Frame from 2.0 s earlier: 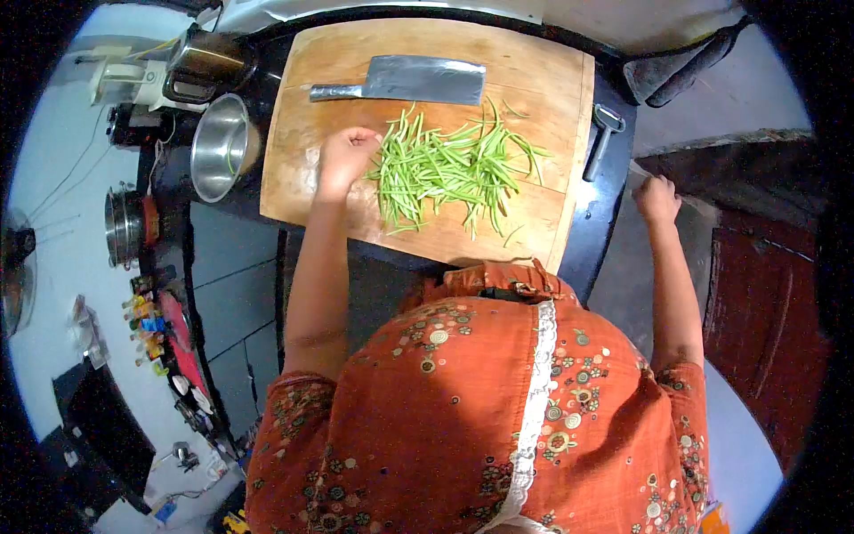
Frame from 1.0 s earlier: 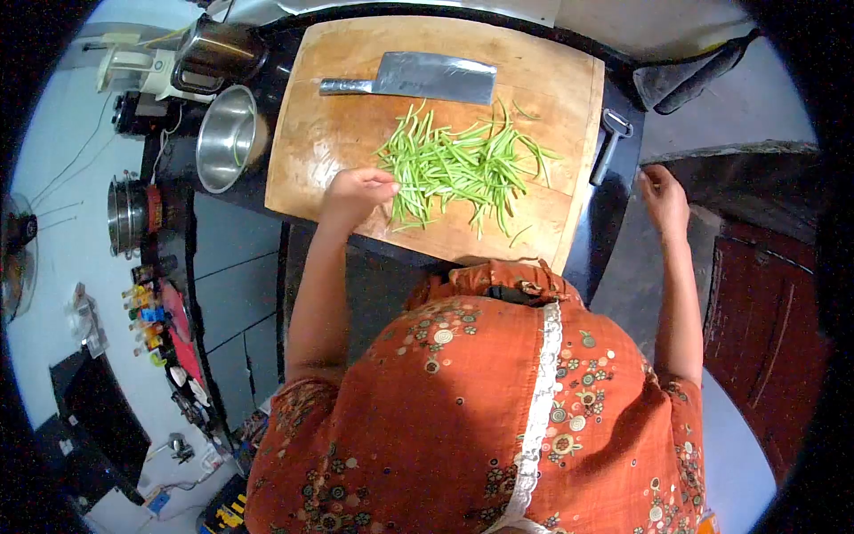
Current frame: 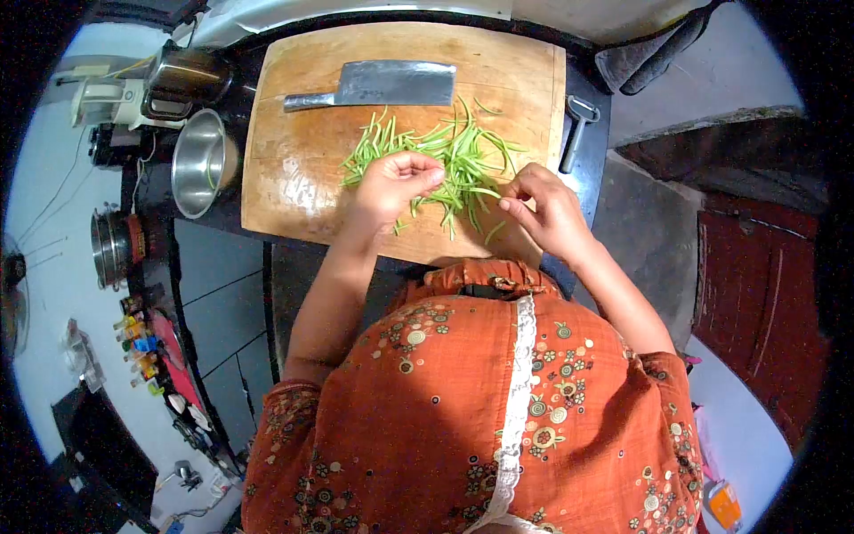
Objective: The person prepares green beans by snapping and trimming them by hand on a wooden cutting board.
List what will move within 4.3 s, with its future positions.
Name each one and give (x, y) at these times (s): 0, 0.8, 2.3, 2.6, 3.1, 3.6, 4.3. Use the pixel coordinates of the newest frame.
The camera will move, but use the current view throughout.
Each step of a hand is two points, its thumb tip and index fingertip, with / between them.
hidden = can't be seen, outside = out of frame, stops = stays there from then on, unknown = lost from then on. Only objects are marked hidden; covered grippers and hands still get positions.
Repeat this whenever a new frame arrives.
bunch of green beans: (451, 163) (451, 163) (451, 163) (451, 163) (423, 170) (439, 171) (451, 159)
single green bean: (480, 191) (488, 191) (356, 162) hidden hidden hidden hidden
left hand: (438, 172)/(440, 168) (481, 189)/(485, 176) (355, 160)/(353, 153) (381, 178)/(384, 170) (432, 188)/(433, 143) (421, 172)/(425, 153) (415, 166)/(415, 156)
right hand: (508, 202)/(520, 197) (495, 206)/(496, 211) (623, 177)/(628, 177) (622, 175)/(629, 169) (601, 180)/(607, 180) (598, 192)/(604, 192) (493, 196)/(496, 205)

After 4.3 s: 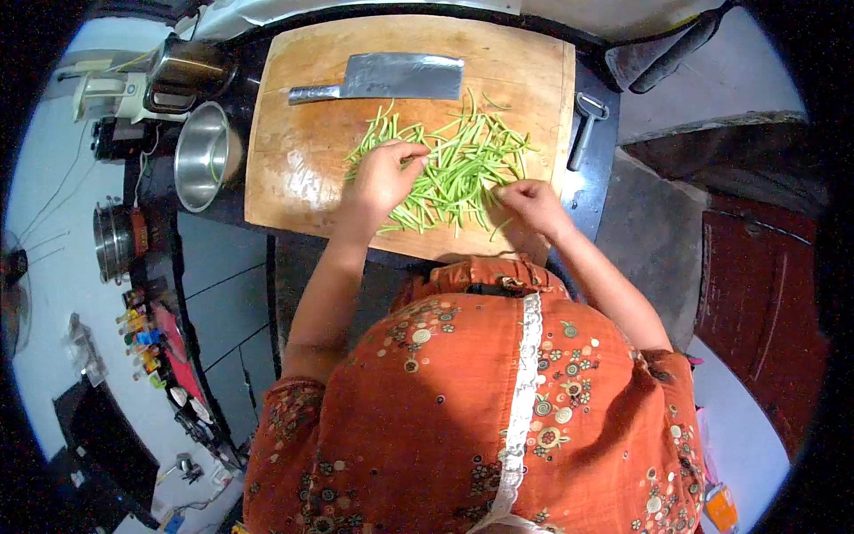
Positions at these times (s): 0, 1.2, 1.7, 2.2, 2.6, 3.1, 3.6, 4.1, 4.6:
single green bean: (491, 184) (497, 185) (506, 186) (491, 183) (491, 184) (409, 163) hidden hidden hidden
left hand: (422, 161)/(422, 151) (475, 170)/(483, 169) (428, 157)/(429, 150) (481, 182)/(479, 175) (480, 184)/(480, 178) (404, 166)/(401, 161) (454, 178)/(449, 168) (478, 179)/(474, 166) (476, 173)/(477, 169)
right hand: (501, 192)/(504, 202) (511, 211)/(516, 210) (524, 201)/(529, 199) (502, 193)/(510, 184) (508, 187)/(514, 185) (610, 168)/(618, 170) (622, 176)/(631, 169) (511, 161)/(512, 153) (512, 182)/(514, 184)

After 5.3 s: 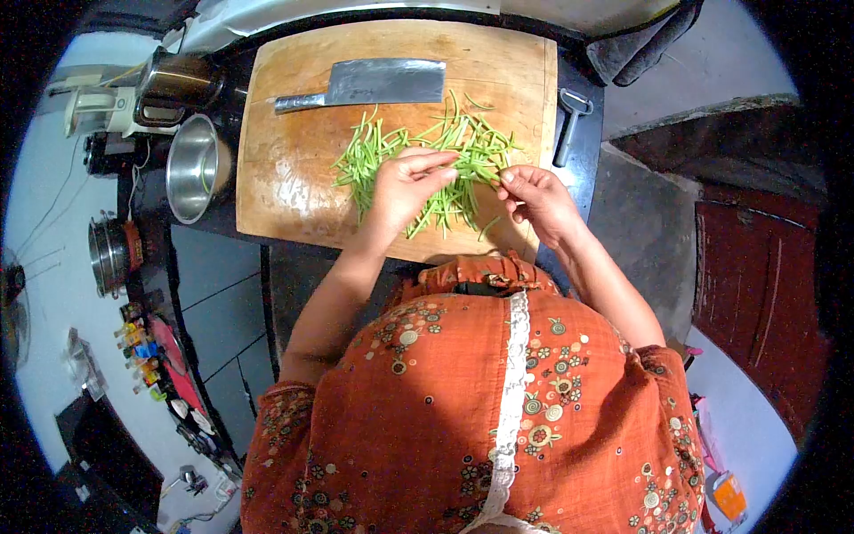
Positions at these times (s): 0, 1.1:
right hand: (505, 173)/(499, 186) (510, 174)/(514, 177)

